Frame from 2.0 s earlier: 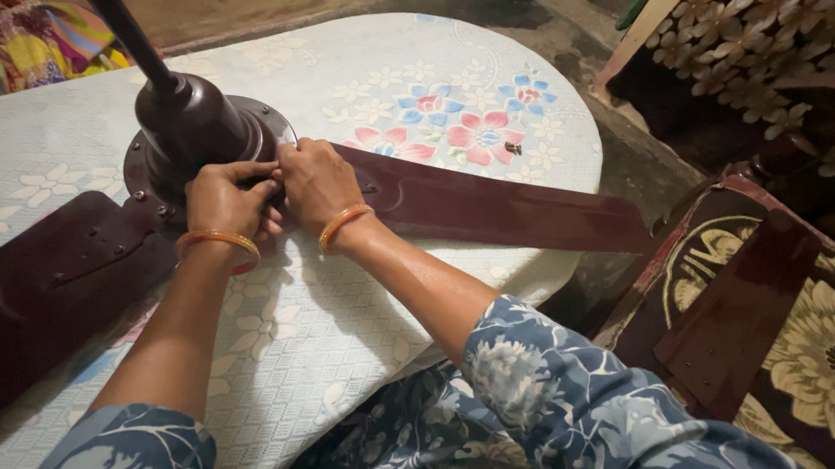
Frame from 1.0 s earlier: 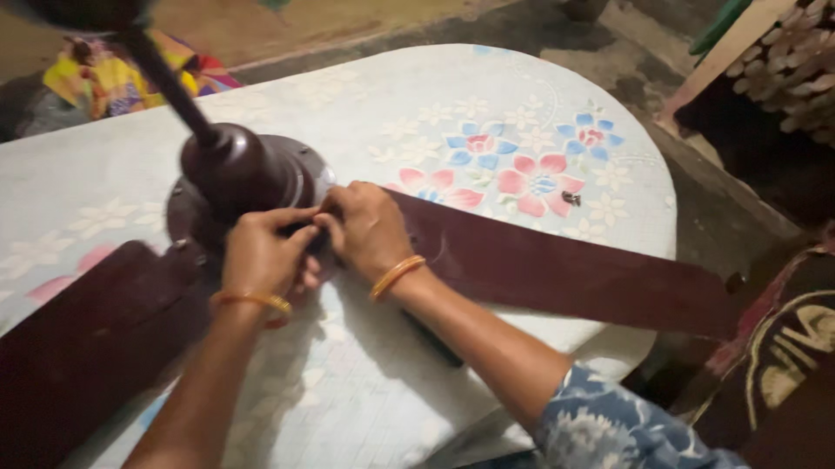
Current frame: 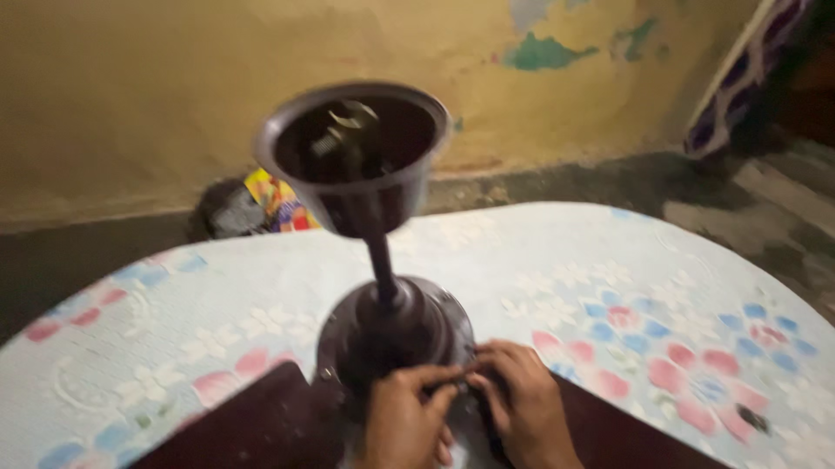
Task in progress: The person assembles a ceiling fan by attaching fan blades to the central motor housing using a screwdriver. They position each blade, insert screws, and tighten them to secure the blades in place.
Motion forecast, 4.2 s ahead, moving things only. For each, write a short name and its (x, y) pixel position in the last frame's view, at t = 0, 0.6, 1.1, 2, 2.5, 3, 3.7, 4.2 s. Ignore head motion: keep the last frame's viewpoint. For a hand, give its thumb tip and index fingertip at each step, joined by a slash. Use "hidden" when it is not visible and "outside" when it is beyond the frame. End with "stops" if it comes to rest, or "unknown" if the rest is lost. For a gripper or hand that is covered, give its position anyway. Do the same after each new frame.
maroon fan blade: (620, 440) (625, 424) (635, 431) outside outside outside outside (667, 468)
left hand: (453, 389)/(461, 374) (505, 423)/(484, 412) (494, 391)/(485, 395) (468, 386)/(470, 387) (471, 388)/(472, 387) (468, 385)/(469, 384) (381, 404)/(390, 426) (383, 404)/(361, 391)
right hand: (477, 382)/(479, 368) (519, 342)/(521, 339) (499, 357)/(497, 346) (460, 358)/(462, 351) (468, 374)/(467, 361) (477, 369)/(481, 354) (498, 359)/(500, 351) (488, 352)/(498, 346)

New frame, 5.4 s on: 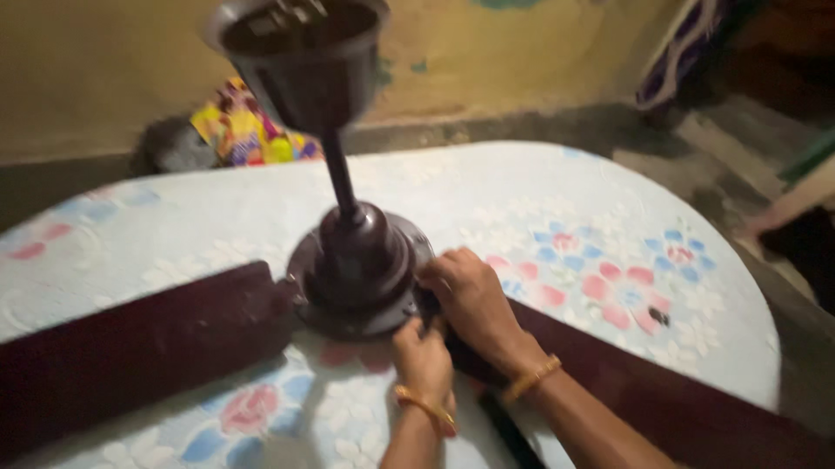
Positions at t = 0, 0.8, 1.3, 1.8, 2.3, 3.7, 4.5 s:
maroon fan blade: (626, 388) (618, 392) (620, 388) (626, 390) (632, 400) (634, 406) (636, 413)
left hand: (443, 315)/(446, 314) (424, 324)/(431, 308) (426, 315)/(433, 307) (428, 318)/(436, 307) (430, 316)/(437, 299) (437, 317)/(438, 304) (437, 309)/(438, 307)
right hand: (428, 281)/(423, 274) (425, 283)/(416, 278) (421, 281)/(417, 277) (420, 275)/(421, 276) (429, 281)/(423, 281) (427, 285)/(428, 281) (465, 350)/(484, 347)

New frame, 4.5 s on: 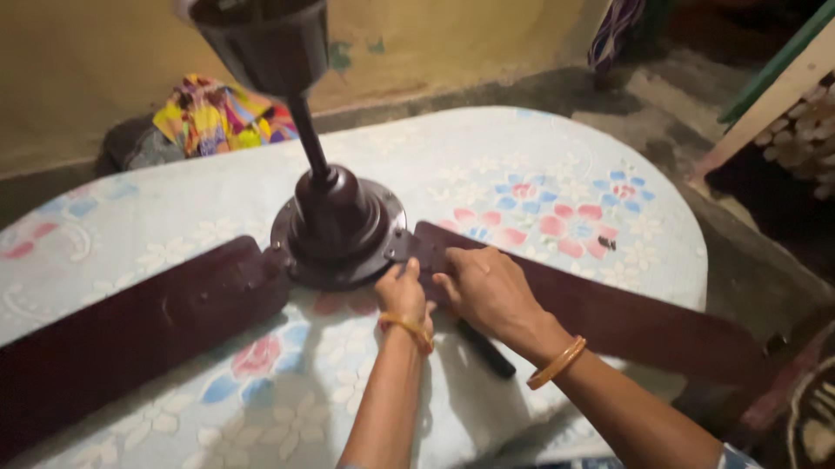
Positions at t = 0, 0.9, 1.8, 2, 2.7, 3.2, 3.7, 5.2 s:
maroon fan blade: (587, 313) (558, 303) (520, 266) (510, 259) (508, 268) (584, 288) (581, 303) (580, 311)
black and orange screwdriver: (478, 343) hidden (477, 174) (462, 172) (445, 185) (438, 171) (413, 189) (404, 187)
left hand: (414, 258)/(415, 259) (411, 262)/(410, 260) (397, 257)/(386, 269) (404, 240)/(391, 220) (410, 247)/(401, 226) (409, 241)/(401, 224) (406, 249)/(396, 231) (405, 254)/(397, 237)
right hand: (438, 279)/(455, 276) (467, 345)/(457, 318) (481, 175)/(487, 159) (468, 176)/(472, 156) (446, 193)/(446, 168) (438, 177)/(440, 160) (411, 172)/(418, 154) (391, 168)/(401, 151)

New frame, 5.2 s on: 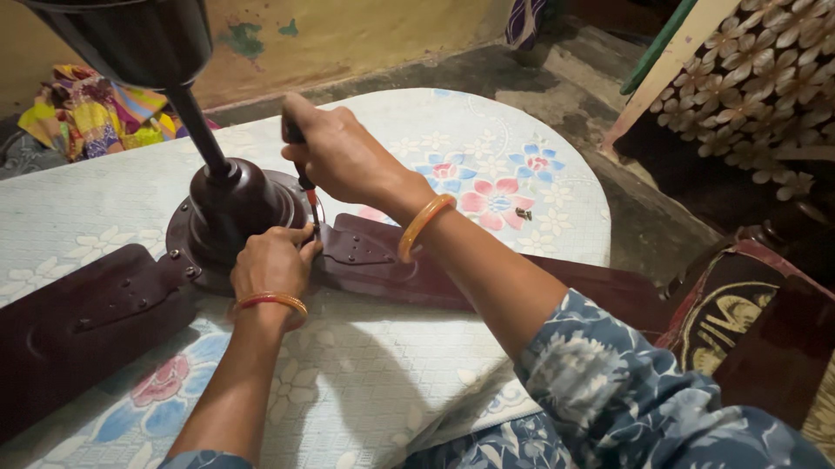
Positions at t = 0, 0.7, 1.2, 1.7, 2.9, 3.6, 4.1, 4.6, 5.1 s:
right hand: (285, 150)/(295, 130) (294, 143)/(290, 124) (294, 145)/(284, 109) (282, 142)/(297, 124) (266, 148)/(296, 132) (280, 144)/(294, 133) (281, 149)/(301, 134) (295, 160)/(281, 139) (287, 154)/(287, 135)

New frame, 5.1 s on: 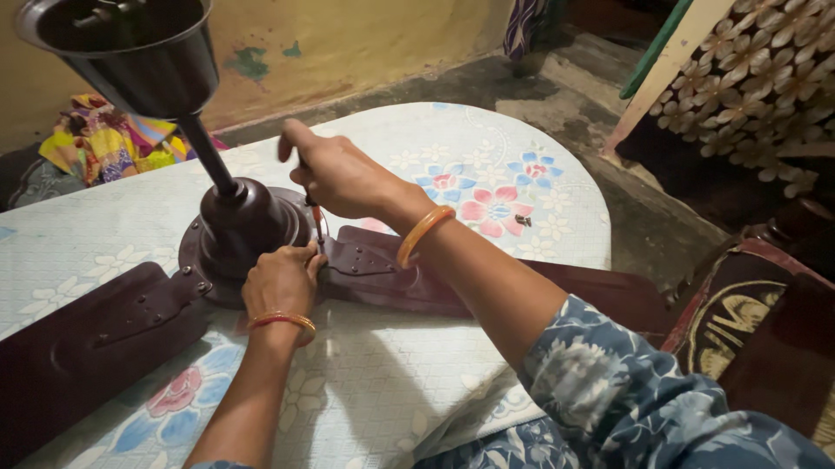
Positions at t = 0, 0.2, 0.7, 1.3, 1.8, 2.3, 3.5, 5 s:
right hand: (293, 174)/(293, 156) (297, 178)/(292, 161) (285, 169)/(288, 157) (281, 171)/(304, 149) (280, 175)/(311, 154) (297, 177)/(297, 168) (305, 181)/(268, 159) (283, 182)/(299, 153)

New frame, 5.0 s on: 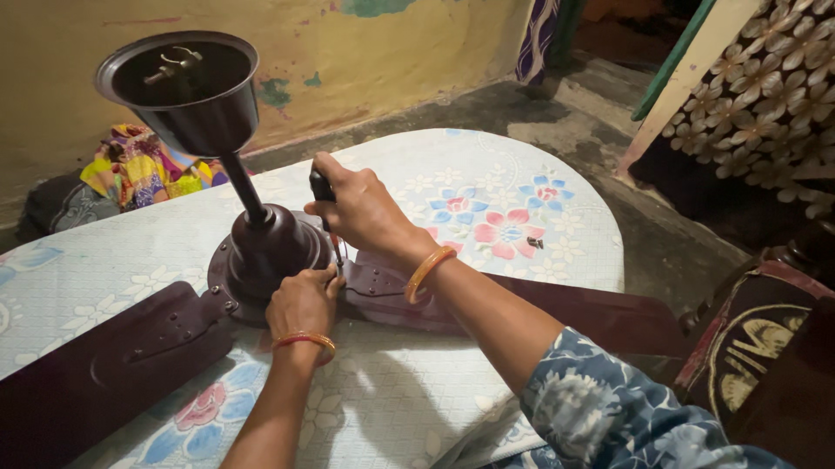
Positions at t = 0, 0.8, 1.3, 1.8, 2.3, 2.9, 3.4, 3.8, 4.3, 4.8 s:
right hand: (307, 206)/(322, 179) (315, 201)/(314, 186) (315, 210)/(314, 187) (321, 204)/(332, 181) (316, 204)/(325, 178) (328, 201)/(330, 176) (322, 199)/(330, 172) (315, 208)/(324, 176) (323, 200)/(338, 169) (328, 210)/(320, 183)

